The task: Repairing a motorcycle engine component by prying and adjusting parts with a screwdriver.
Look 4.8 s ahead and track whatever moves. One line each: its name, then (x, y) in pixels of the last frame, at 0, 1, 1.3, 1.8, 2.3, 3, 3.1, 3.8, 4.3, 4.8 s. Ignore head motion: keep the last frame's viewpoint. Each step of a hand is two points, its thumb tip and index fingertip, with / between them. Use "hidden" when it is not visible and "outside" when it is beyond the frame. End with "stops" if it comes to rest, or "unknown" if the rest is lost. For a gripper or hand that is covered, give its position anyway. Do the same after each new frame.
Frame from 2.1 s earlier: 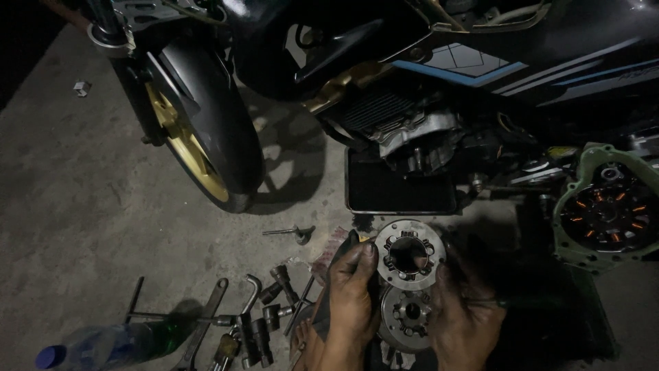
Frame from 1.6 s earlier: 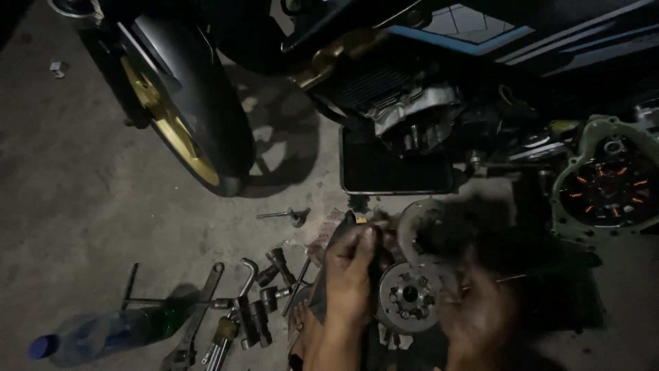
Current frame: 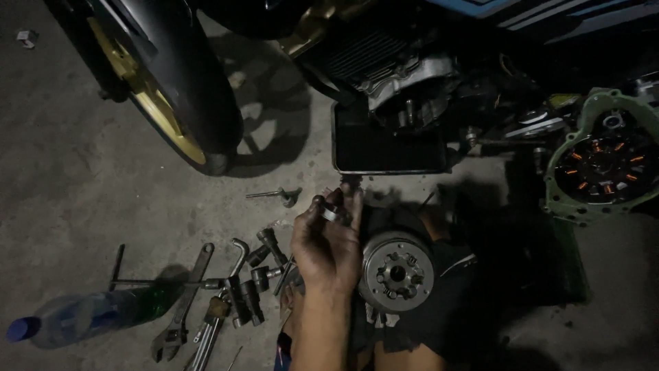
green-handled screwdriver: hidden hidden (403, 307) (412, 258) (423, 256) (405, 256) (403, 255) (394, 258) (401, 266) (425, 272)
small steel sleeve ring: (334, 215) (399, 264) (399, 265) (395, 269) (397, 268) stops
left hand: (314, 206)/(316, 204) (401, 280)/(405, 268) (392, 289)/(395, 269) (381, 330)/(378, 243) (392, 313)/(384, 237) (383, 315)/(386, 234) (384, 313)/(387, 232) (384, 315)/(389, 233) (391, 313)/(383, 227) (383, 312)/(378, 228)

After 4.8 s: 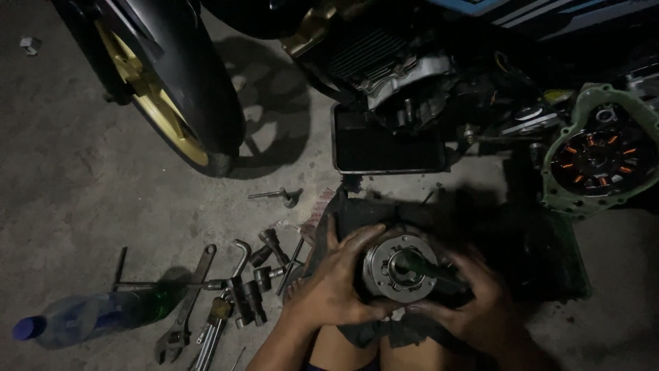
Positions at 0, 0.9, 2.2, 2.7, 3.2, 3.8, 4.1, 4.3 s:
green-handled screwdriver: (429, 271) (438, 275) (457, 305) (441, 304) (423, 307) (418, 346) (410, 335) (414, 340)
left hand: (390, 310)/(383, 227) (394, 312)/(387, 231) (372, 288)/(380, 227) (354, 260)/(397, 226) (357, 266)/(389, 234) (364, 268)/(393, 243) (365, 264)/(395, 246) (364, 266)/(395, 249)
right hand: (414, 308)/(433, 255) (421, 313)/(439, 258) (413, 325)/(427, 268) (412, 316)/(423, 269) (418, 315)/(412, 269) (418, 311)/(411, 272) (418, 309)/(408, 264) (413, 309)/(408, 266)

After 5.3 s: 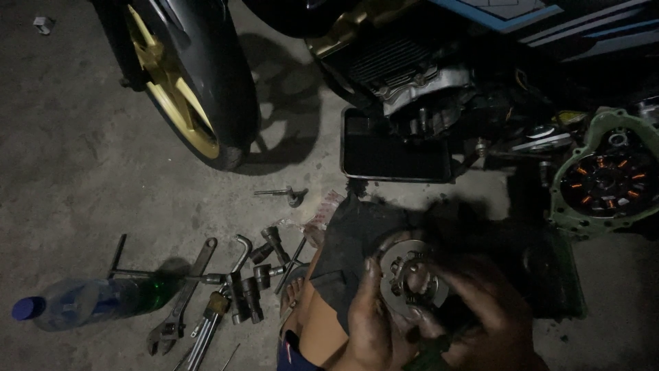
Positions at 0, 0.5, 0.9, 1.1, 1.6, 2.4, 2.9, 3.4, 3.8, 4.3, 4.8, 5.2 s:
green-handled screwdriver: (432, 352) (492, 325) (538, 297) (565, 280) (533, 265) (461, 293) (432, 327) (431, 333) (428, 318) (435, 320) (452, 292) (465, 300)
small steel sleeve ring: (418, 279) (454, 259) (454, 273) (453, 281) (419, 279) (417, 281) (415, 278) (416, 280) (418, 281) (418, 282) (414, 273) (419, 276)
left hand: (368, 260)/(409, 241) (365, 261)/(404, 237) (362, 259)/(401, 239) (365, 257)/(398, 251) (366, 261)/(399, 242) (374, 262)/(406, 244) (372, 260)/(402, 238) (372, 258)/(409, 251) (376, 262)/(409, 254) (379, 259)/(413, 259) (375, 252)/(411, 263) (378, 252)/(418, 259)
right hand: (420, 317)/(431, 270) (456, 285)/(497, 268) unknown

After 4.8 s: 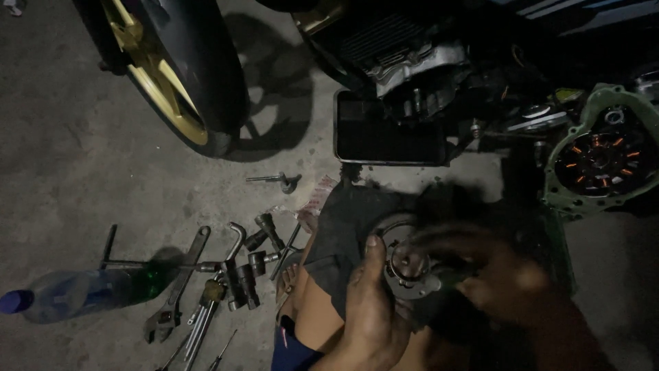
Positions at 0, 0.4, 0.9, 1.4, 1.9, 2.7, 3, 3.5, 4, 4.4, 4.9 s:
green-handled screwdriver: (447, 278) (461, 286) (414, 284) (422, 306) (439, 344) (440, 350) (438, 351) (433, 350) stops
small steel sleeve ring: (409, 261) (414, 263) (410, 261) (409, 263) (412, 270) (414, 271) (414, 273) (416, 268) (419, 271) stops
left hand: (370, 241)/(406, 250) (372, 240)/(413, 247) (376, 235)/(408, 252) (375, 237)/(406, 243) (380, 238)/(411, 253) (384, 237)/(410, 259) (388, 240)/(408, 265) (390, 236)/(408, 262) (391, 237)/(415, 258) stops
right hand: (439, 288)/(416, 246) (451, 292)/(434, 259) (446, 279)/(427, 262) (450, 290)/(417, 280) (442, 302)/(420, 286) (438, 300)/(423, 291) (442, 310)/(431, 302) (443, 306)/(429, 297) (449, 309)/(436, 299) (456, 321)/(434, 300) (457, 315)/(431, 296)

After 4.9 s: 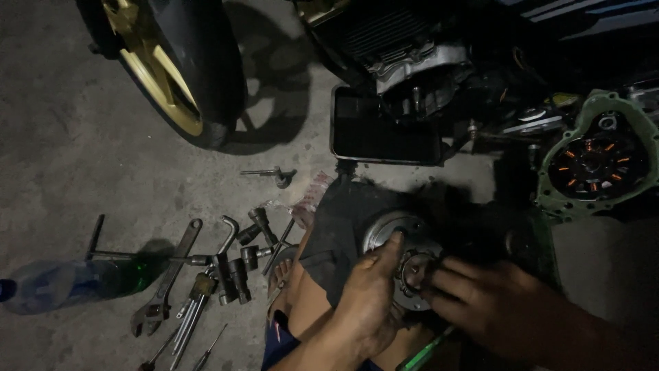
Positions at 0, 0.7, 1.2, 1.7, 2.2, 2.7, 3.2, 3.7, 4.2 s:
steel starter clutch ring with rollers: (418, 273) (419, 274) (422, 275) (421, 270) (432, 270) (434, 268) (443, 268) (440, 269) (437, 269)
green-handled screwdriver: (428, 349) (430, 352) (455, 336) (478, 321) (504, 304) (535, 284) (570, 262) (570, 269) (560, 259)
small steel sleeve ring: (419, 272) (418, 273) (420, 274) (472, 233) (466, 227) (464, 237) (483, 226) (483, 229) (476, 226)
left hand: (394, 237)/(418, 257) (394, 241)/(423, 252) (392, 237)/(419, 253) (385, 243)/(417, 234) (395, 248)/(412, 237) (403, 239)/(421, 250) (398, 248)/(435, 231) (391, 248)/(430, 234) (380, 260)/(433, 260)
right hand: (454, 316)/(429, 296) (454, 318)/(420, 292) (451, 321)/(427, 295) (524, 277)/(501, 259) (461, 256)/(471, 248) (446, 264)/(450, 256) (462, 260)/(469, 249) (464, 262)/(475, 247) (467, 259)/(482, 242)

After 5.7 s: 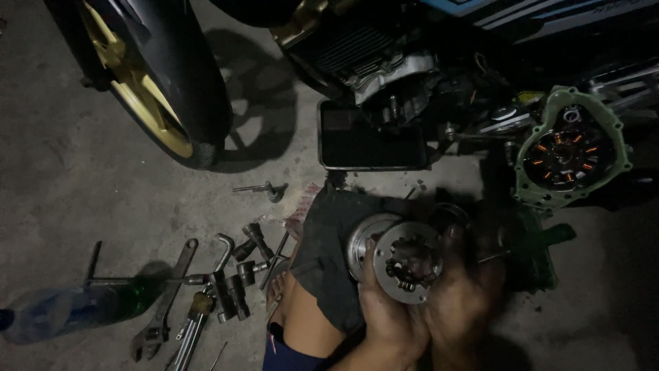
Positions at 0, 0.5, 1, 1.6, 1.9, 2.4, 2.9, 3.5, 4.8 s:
steel starter clutch ring with rollers: (410, 262) hidden hidden (396, 267) (395, 270) (392, 266) (388, 261) (397, 265) (406, 274)
green-handled screwdriver: hidden hidden hidden (515, 245) (505, 245) (464, 279) (426, 305) (405, 330) hidden
small steel sleeve ring: hidden hidden hidden hidden hidden (442, 235) (425, 249) (405, 264) (406, 273)
left hand: (366, 249)/(400, 233) (346, 246)/(368, 233) (280, 239)/(302, 226) (394, 315)/(363, 223) (410, 321)/(383, 220) (410, 308)/(376, 219) (401, 296)/(367, 215) (392, 298)/(376, 219) (416, 317)/(391, 226)

